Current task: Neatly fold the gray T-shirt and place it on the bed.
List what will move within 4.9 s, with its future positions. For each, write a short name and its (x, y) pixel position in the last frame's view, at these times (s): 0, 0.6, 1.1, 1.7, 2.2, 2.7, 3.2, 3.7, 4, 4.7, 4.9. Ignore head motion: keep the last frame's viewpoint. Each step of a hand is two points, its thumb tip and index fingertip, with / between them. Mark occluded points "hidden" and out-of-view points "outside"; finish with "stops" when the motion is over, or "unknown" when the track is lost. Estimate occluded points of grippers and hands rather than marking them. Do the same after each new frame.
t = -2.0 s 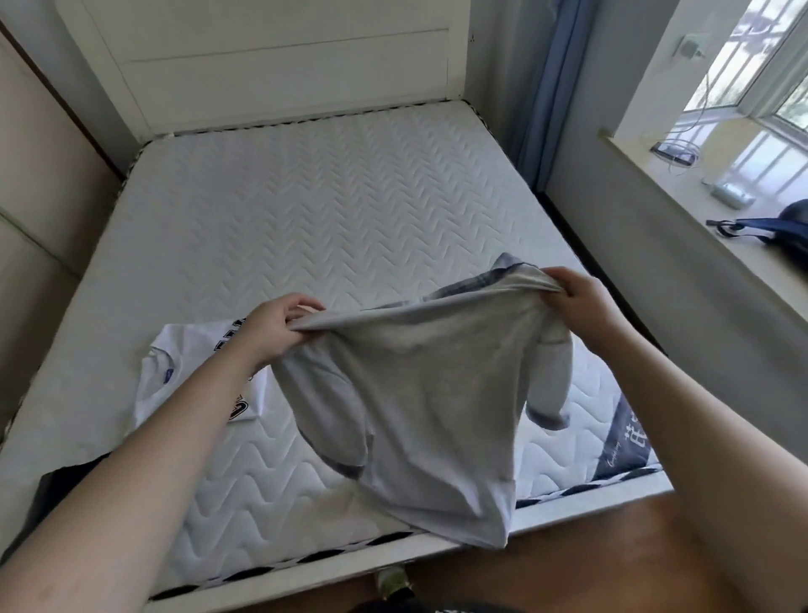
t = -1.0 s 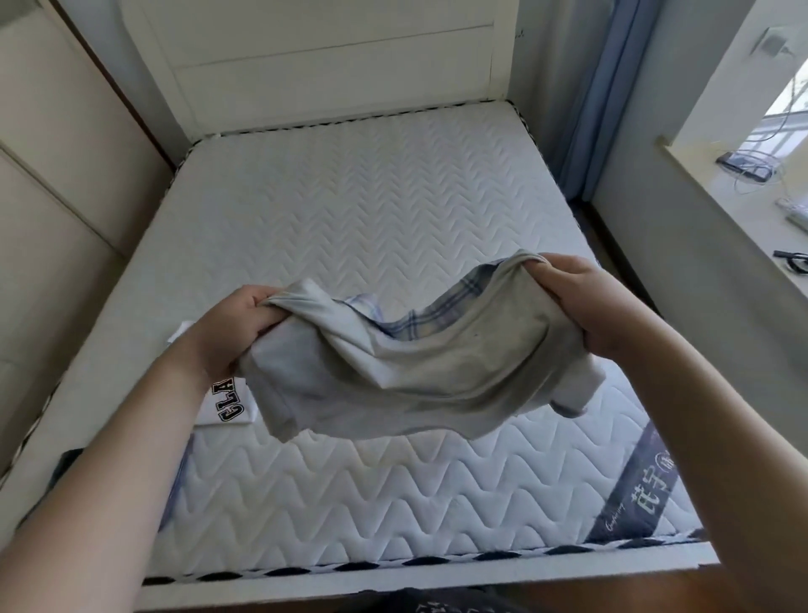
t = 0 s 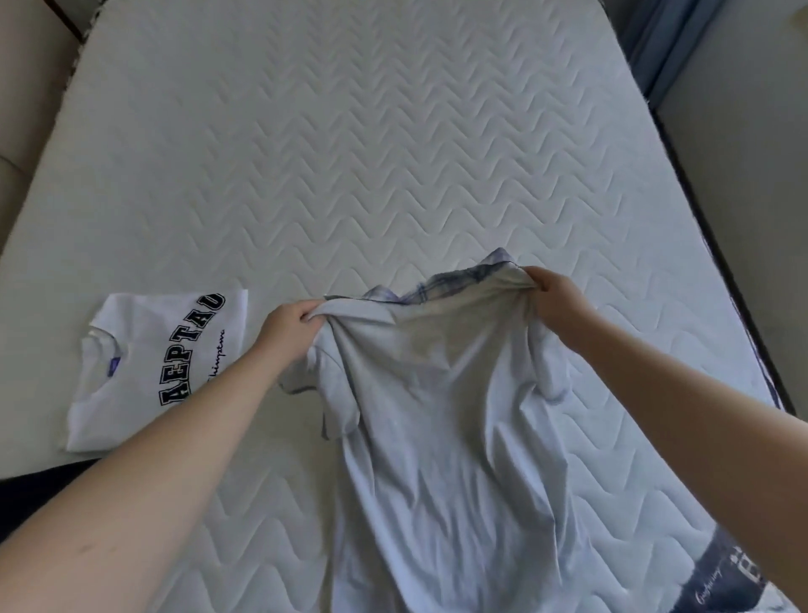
gray T-shirt with plaid collar and cuffs: (444, 449) (440, 376) (437, 379) (446, 382) (440, 386) (441, 398) (442, 388) (446, 416) (444, 435) (454, 441) (457, 449)
left hand: (319, 318)/(331, 309) (363, 295)/(360, 271) (391, 529)/(383, 491) (351, 515)/(355, 510) (347, 559)/(349, 522) (311, 517)/(319, 505) (303, 549)/(307, 529) (272, 580)/(282, 541) (286, 602)/(294, 578) (290, 606)/(293, 570) (281, 612)/(276, 571)
right hand: (536, 300)/(504, 280) (488, 275)/(490, 251) (489, 528)/(480, 488) (547, 524)/(538, 509) (558, 547)/(552, 532) (594, 541)/(591, 543) (581, 551)/(577, 543) (653, 601)/(638, 575) outside (619, 604)/(616, 578) outside/(633, 603)

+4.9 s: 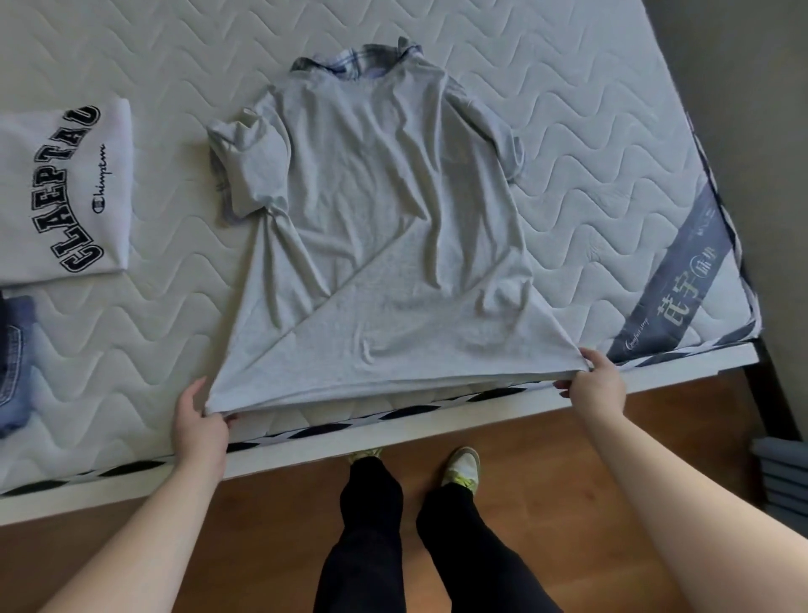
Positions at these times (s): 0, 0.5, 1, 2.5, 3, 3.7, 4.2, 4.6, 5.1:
gray T-shirt with plaid collar and cuffs: (389, 227) (383, 228) (346, 81) outside (310, 14) (330, 202) (348, 231) (357, 229) (362, 228)
left hand: (217, 413)/(205, 377) (237, 408)/(260, 378) outside unknown
right hand: (584, 380)/(570, 353) (566, 388)/(533, 356) outside unknown

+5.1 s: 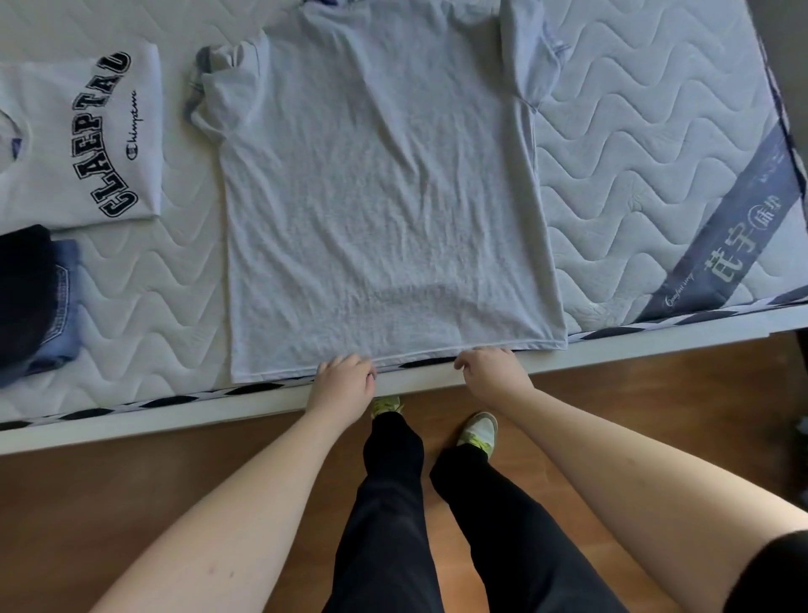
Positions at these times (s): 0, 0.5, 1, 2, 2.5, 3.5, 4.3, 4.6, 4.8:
gray T-shirt with plaid collar and cuffs: (385, 171) (388, 178) (379, 168) (422, 153) (441, 124) (449, 128) stops
left hand: (367, 370)/(373, 370) (389, 375)/(395, 350) (413, 264)/(412, 266) (478, 33)/(491, 10) (526, 31)/(519, 26) (584, 43)/(570, 37) (585, 23)/(584, 28) (586, 29)/(601, 23) (593, 45)/(590, 38)
right hand: (470, 360)/(455, 359) (509, 374)/(492, 342) (498, 246)/(494, 238) (550, 49)/(556, 58) (597, 77)/(590, 88) (573, 96)/(572, 97) (574, 105)/(589, 117) (602, 115)/(611, 114) (573, 107)/(580, 125)

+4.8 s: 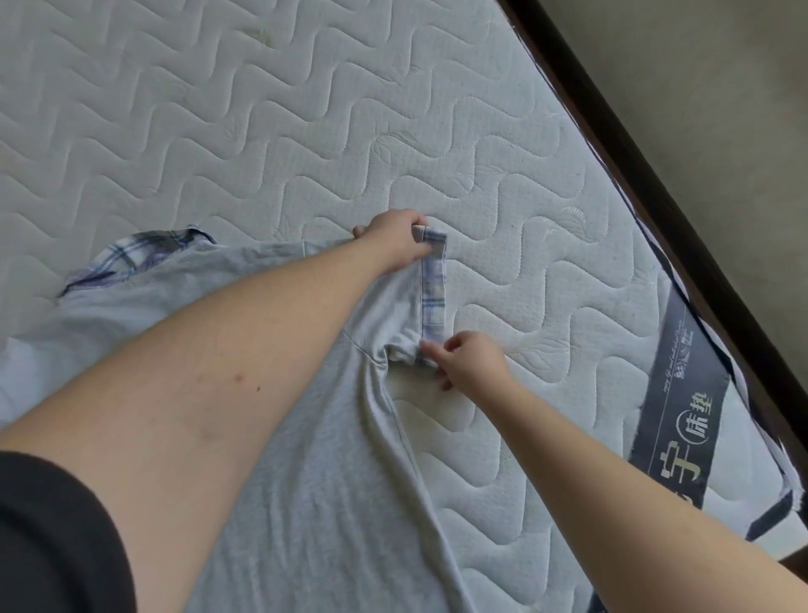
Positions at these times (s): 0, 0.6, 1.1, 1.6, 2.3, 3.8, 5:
gray T-shirt with plaid collar and cuffs: (271, 436) (224, 462) (203, 503) (165, 532) (111, 523) (46, 550) (191, 489)
left hand: (428, 246)/(425, 231) (348, 379)/(341, 362) (317, 459)/(325, 413) (21, 508)/(7, 462) outside outside (115, 500)/(95, 506)
right hand: (424, 340)/(440, 360) (380, 392)/(385, 391) (353, 396)/(361, 376) (58, 446)/(68, 423) outside outside (57, 354)/(72, 328)

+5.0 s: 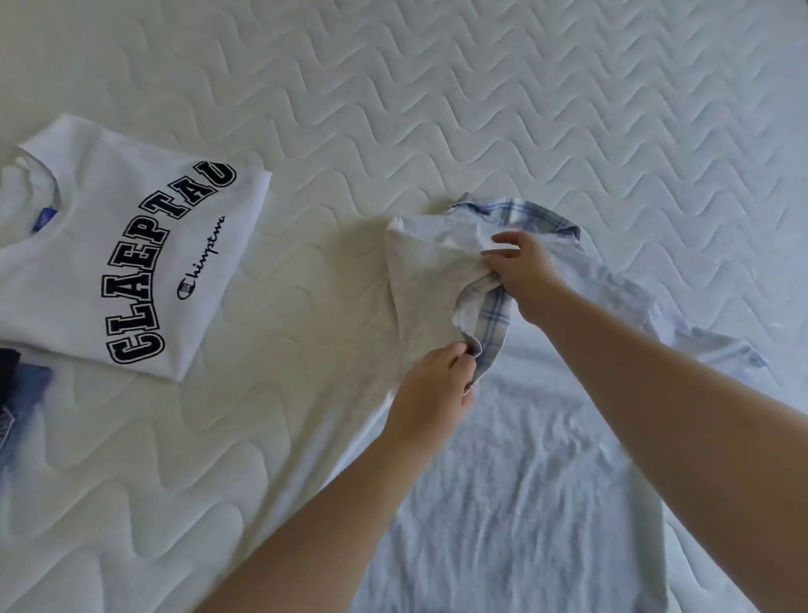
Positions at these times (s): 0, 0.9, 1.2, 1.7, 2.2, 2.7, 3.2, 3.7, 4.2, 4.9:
gray T-shirt with plaid collar and cuffs: (511, 423) (516, 427) (510, 419) (507, 407) (509, 415) (506, 434) (509, 455) (520, 465) (522, 478) (520, 478)
left hand: (463, 390)/(459, 386) (393, 349)/(379, 318) (386, 313)/(376, 319) (375, 308)/(371, 328) (345, 463)/(334, 447) outside outside outside outside outside
right hand: (482, 254)/(490, 242) (495, 280)/(505, 254) (406, 242)/(424, 219) (422, 210)/(418, 205) (400, 385)/(402, 397) (343, 498)/(342, 497) (371, 535)/(368, 545) outside outside outside

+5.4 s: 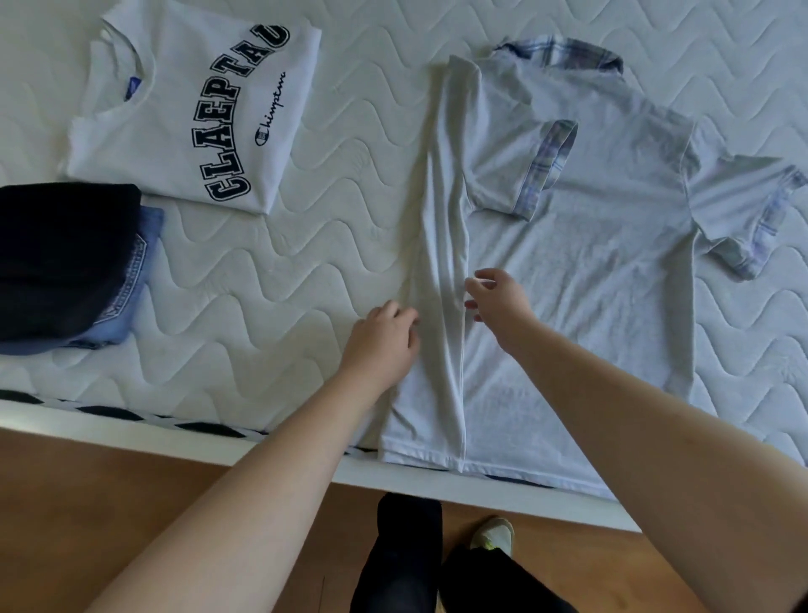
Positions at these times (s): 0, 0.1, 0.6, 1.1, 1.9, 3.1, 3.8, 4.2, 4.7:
gray T-shirt with plaid collar and cuffs: (555, 259) (559, 261) (554, 265) (565, 264) (559, 261) (568, 239) (566, 255) stops
left hand: (410, 328)/(413, 313) (414, 308)/(417, 289) (456, 235)/(454, 197) (485, 221)/(483, 179) (466, 93)/(470, 68) (453, 119)/(431, 118) (414, 233)/(419, 244) (436, 275)/(419, 296) (422, 398)/(402, 399)
right hand: (468, 277)/(474, 273) (479, 257)/(494, 253) (521, 170)/(525, 181) (552, 182)/(560, 190) (558, 156)/(571, 167) (546, 194)/(551, 200) (428, 320)/(428, 315) (423, 352)/(417, 354) (438, 437)/(438, 446)

